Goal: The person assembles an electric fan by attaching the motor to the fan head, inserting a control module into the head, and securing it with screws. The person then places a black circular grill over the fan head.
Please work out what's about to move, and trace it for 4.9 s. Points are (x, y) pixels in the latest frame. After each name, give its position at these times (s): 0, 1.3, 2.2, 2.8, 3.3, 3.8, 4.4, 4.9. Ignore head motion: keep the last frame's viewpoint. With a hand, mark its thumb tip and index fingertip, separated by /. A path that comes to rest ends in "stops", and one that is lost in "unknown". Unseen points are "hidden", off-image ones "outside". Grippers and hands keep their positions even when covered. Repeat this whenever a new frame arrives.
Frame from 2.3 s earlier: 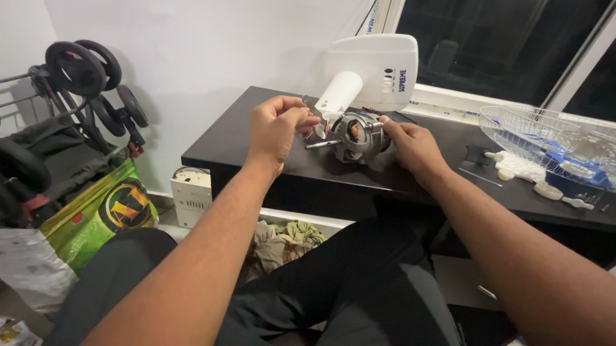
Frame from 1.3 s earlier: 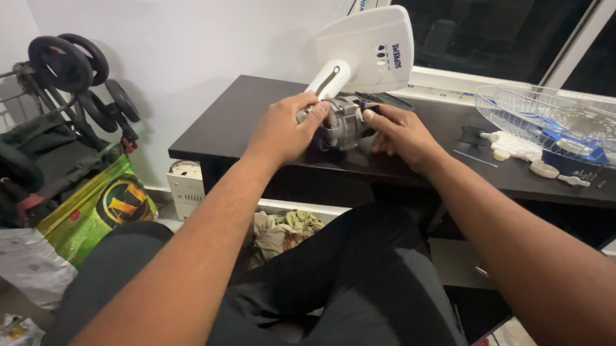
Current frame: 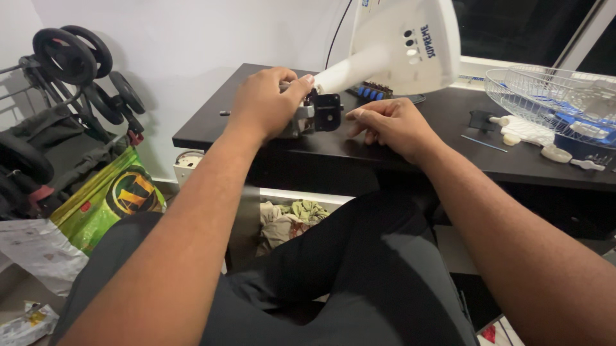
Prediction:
white fan stand with attached motor: (385, 56) (401, 67) (413, 78) (379, 77) (373, 79) (334, 82) (322, 77) (327, 77)
left hand: (308, 80)/(297, 88) (265, 62)/(223, 63) (293, 109)/(255, 51) (273, 96)/(248, 43) (278, 83)/(244, 43) (291, 96)/(297, 80) (265, 103)/(279, 84) (271, 103)/(283, 91)
right hand: (357, 113)/(348, 118) (380, 88)/(376, 108) (361, 135)/(365, 135) (388, 153)/(378, 162) (441, 73)/(431, 80) (445, 74)/(413, 99) (371, 100)/(382, 84) (379, 90)/(385, 92)

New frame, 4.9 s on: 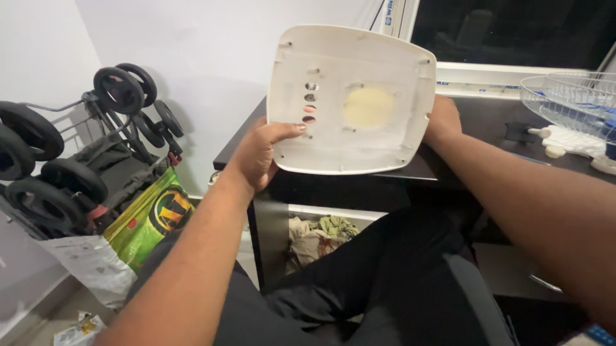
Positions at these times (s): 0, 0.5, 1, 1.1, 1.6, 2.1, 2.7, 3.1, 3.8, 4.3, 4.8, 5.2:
white fan stand with attached motor: (351, 101) (381, 98) (397, 96) (403, 94) (377, 93) (383, 86) stops
black switch module with blue buttons: hidden (463, 103) (495, 106) (491, 102) (465, 101) (451, 119) (421, 136) (414, 139) (415, 141) (416, 144) (421, 146) (413, 142)
left hand: (300, 128)/(310, 116) (350, 127)/(349, 118) (375, 71)/(379, 66) (380, 86)/(371, 83) (328, 81)/(329, 80) (431, 100)/(396, 59) (421, 142)/(412, 132) (421, 150)/(402, 131) (409, 144)/(405, 134) (408, 154)/(403, 134) (409, 160)/(406, 129) (394, 147)/(392, 116)
right hand: (405, 107)/(411, 108) (480, 100)/(478, 103) (512, 112)/(503, 111) (510, 108)/(496, 111) (491, 104)/(475, 109) (472, 123)/(447, 108) (443, 145)/(431, 122) (429, 146)/(424, 131) (440, 144)/(424, 134) (437, 153)/(421, 131) (447, 134)/(426, 133) (437, 153)/(428, 142)

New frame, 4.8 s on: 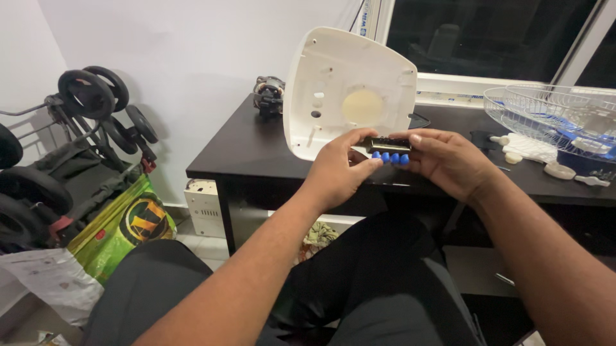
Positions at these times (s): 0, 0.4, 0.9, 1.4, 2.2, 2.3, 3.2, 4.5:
black switch module with blue buttons: (389, 151) (381, 147) (383, 154) (384, 149) (327, 103) (325, 102) (327, 99) (328, 106)
left hand: (378, 165)/(375, 135) (364, 152)/(362, 122) (373, 143)/(365, 117) (312, 83)/(318, 84) (310, 102)/(322, 101) (310, 104)/(321, 103) (326, 97)/(315, 91) (349, 67)/(315, 45)
right hand: (412, 140)/(393, 139) (404, 157)/(395, 147) (393, 173)/(380, 150) (391, 161)/(390, 150) (319, 123)/(333, 113) (317, 122)/(332, 112) (330, 129)/(333, 108) (330, 138)/(331, 127)

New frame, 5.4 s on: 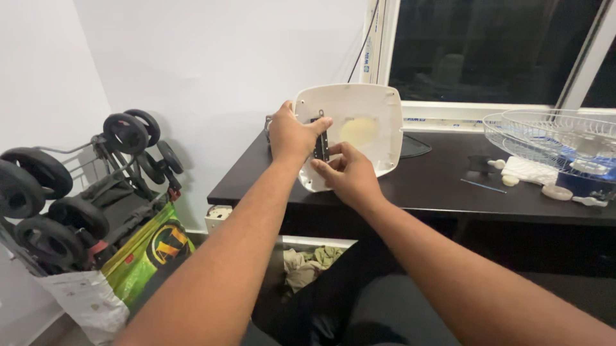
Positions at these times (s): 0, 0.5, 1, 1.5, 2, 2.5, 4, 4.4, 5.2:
left hand: (329, 122)/(305, 115) (330, 127)/(307, 116) (326, 133)/(308, 115) (328, 134)/(305, 119) (329, 133)/(305, 117) (328, 134)/(301, 117) (324, 136)/(298, 82) (326, 135)/(326, 108) (309, 128)/(326, 110)
right hand: (317, 164)/(327, 158) (323, 158)/(327, 160) (326, 164)/(329, 154) (326, 164)/(328, 163) (325, 166)/(329, 154) (324, 166)/(330, 156) (322, 153)/(326, 161) stops

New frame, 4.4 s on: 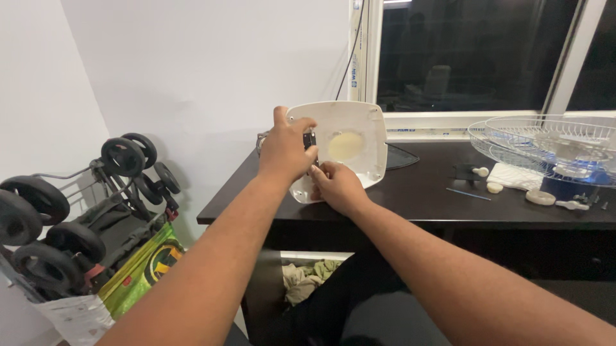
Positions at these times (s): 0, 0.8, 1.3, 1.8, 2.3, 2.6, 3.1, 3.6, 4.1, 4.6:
left hand: (313, 151)/(312, 125) (297, 145)/(312, 127) (294, 144)/(317, 124) (290, 146)/(318, 124) (290, 143)/(313, 128) (294, 141)/(314, 127) (298, 142)/(314, 128) (300, 145)/(313, 128) (303, 137)/(270, 110) (316, 148)/(301, 138)
right hand: (311, 169)/(316, 183) (312, 168)/(317, 183) (312, 167)/(315, 182) (313, 167)/(316, 183) (313, 166)/(315, 182) (314, 165)/(316, 182) (313, 165)/(316, 183) (314, 167)/(317, 184) (313, 166)/(316, 183) (315, 181)/(318, 185)

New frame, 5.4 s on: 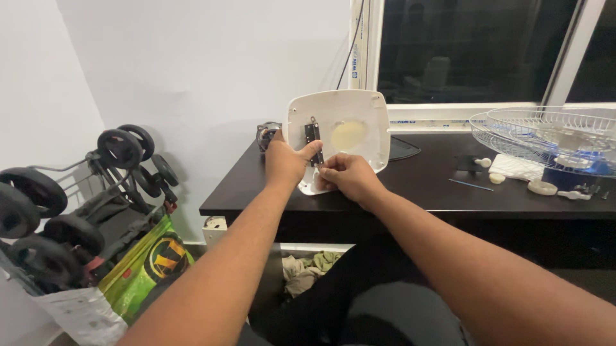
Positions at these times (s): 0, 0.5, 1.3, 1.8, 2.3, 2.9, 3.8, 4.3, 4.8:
small white winged plastic piece: (574, 195) (574, 195) (574, 195) (574, 195) (563, 192) (535, 183) (533, 189) stops
left hand: (320, 144)/(301, 133) (324, 147)/(298, 138) (319, 156)/(293, 140) stops
right hand: (322, 170)/(322, 173) (338, 156)/(335, 165) outside outside/(615, 188) (573, 199)/(585, 202) (551, 189)/(559, 190) (577, 193)/(583, 192) (564, 193)/(569, 194) (553, 199)/(563, 201)

